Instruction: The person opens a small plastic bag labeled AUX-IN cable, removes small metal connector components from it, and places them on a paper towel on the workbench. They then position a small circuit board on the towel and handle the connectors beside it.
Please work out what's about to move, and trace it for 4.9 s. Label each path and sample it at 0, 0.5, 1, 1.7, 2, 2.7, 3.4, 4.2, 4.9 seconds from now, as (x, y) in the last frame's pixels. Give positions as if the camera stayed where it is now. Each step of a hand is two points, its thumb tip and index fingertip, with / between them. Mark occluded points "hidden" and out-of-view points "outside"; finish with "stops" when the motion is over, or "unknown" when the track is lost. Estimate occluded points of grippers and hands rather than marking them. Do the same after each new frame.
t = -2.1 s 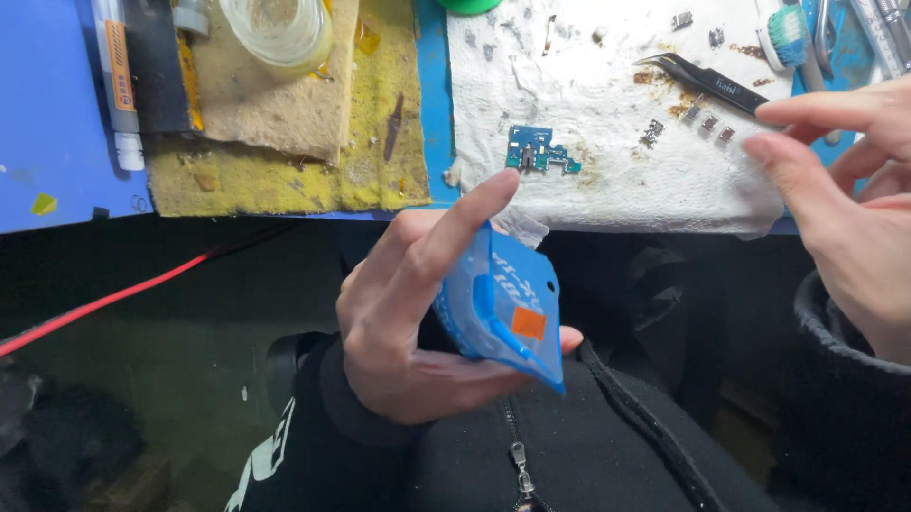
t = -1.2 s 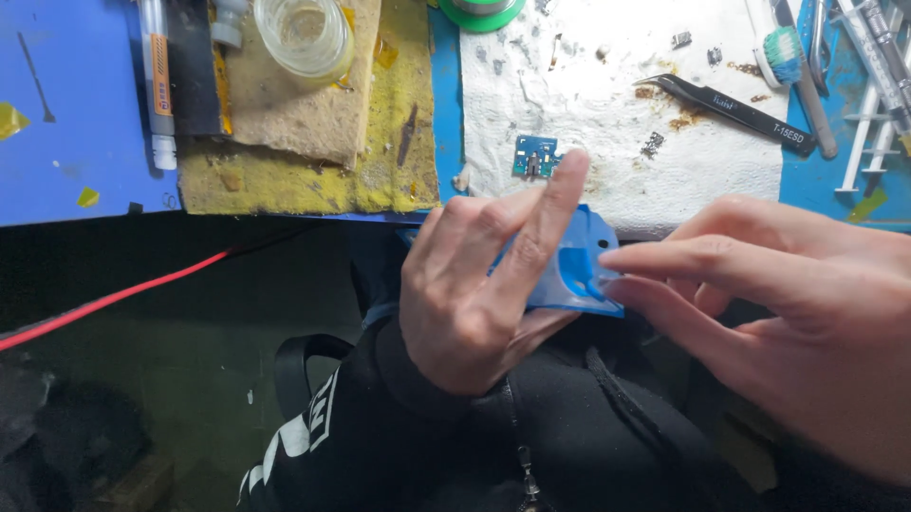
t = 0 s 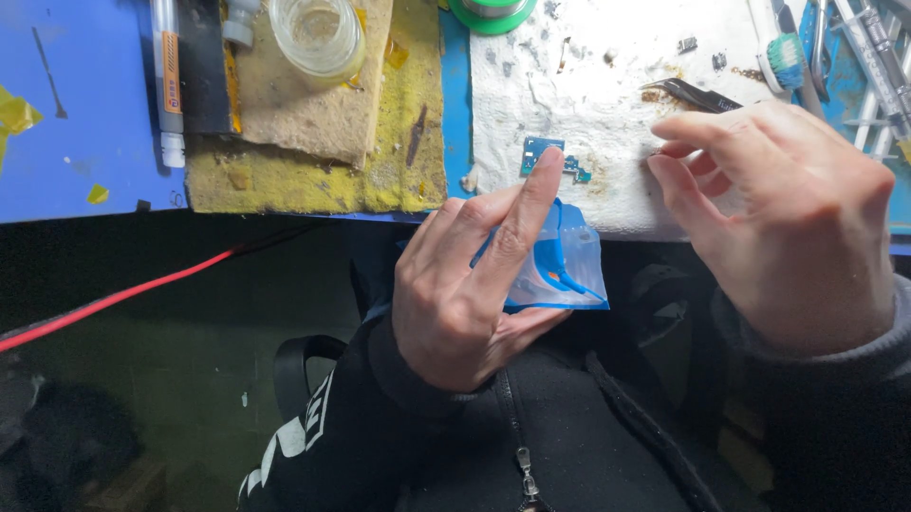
small blue plastic zip bag: (559, 263) (564, 266) (559, 277) (564, 293) (519, 336) (481, 325) (520, 337) (544, 390) (483, 442)
small metal connector: (686, 44) (686, 44) (686, 44) (686, 44) (686, 44) (681, 75) (694, 87) stops
left hand: (584, 284)/(556, 158) (588, 291)/(564, 160) (605, 315)/(576, 180) (624, 336)/(563, 208) (556, 313)/(505, 247) (519, 316)/(457, 242) (584, 351)/(499, 287) (533, 403)/(528, 383) (483, 447)/(478, 420)
right hand: (661, 163)/(670, 136) (666, 178)/(673, 157) (590, 295)/(588, 270) (602, 349)/(591, 313) (658, 313)/(635, 234) (722, 87)/(721, 73) (730, 332)/(763, 277) (574, 378)/(565, 361) (513, 449)/(492, 449)

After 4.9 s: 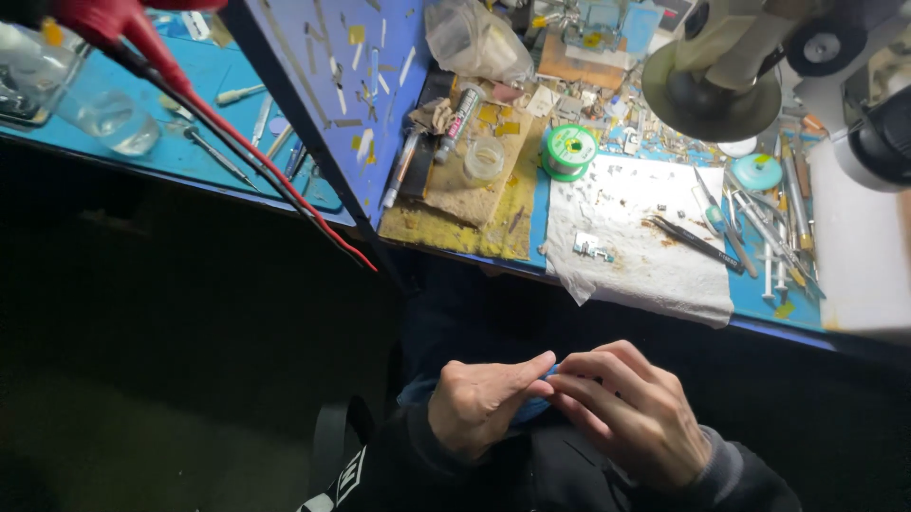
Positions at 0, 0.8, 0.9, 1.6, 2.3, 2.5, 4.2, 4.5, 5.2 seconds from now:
small blue plastic zip bag: (545, 384) (542, 359) (542, 355) (522, 353) (512, 354) (501, 327) hidden hidden hidden
clear cup lined with a plastic bag: (473, 43) (473, 43) (473, 43) (473, 43) (473, 43) (473, 43) (500, 23) (539, 123) (615, 256)
left hand: (544, 391)/(549, 357) (543, 387)/(545, 363) (525, 367)/(536, 333) (533, 364)/(529, 297) (497, 343)/(503, 330) (472, 324)/(477, 311) (458, 365)/(476, 350) (525, 292)/(432, 194) (599, 281)/(611, 203)
right hand: (561, 402)/(555, 381) (553, 417)/(553, 395) (555, 398)/(548, 373) (554, 358)/(552, 337) (549, 351)/(546, 334) (529, 327)/(521, 310) outside (552, 79)/(576, 36) (666, 268)/(684, 214)

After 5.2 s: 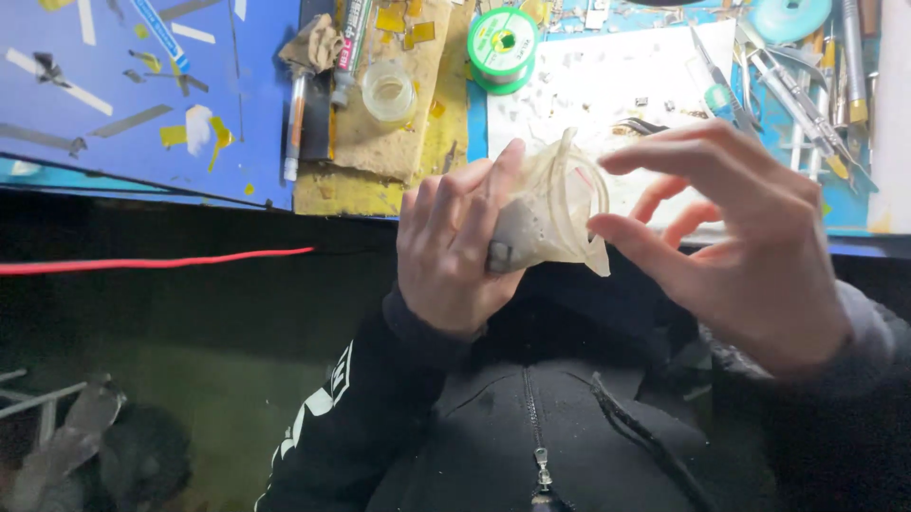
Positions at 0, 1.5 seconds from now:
clear cup lined with a plastic bag: (548, 210) (330, 490)
left hand: (536, 242)/(518, 151) (353, 482)/(299, 453)
right hand: (599, 227)/(612, 153) (530, 396)/(546, 380)

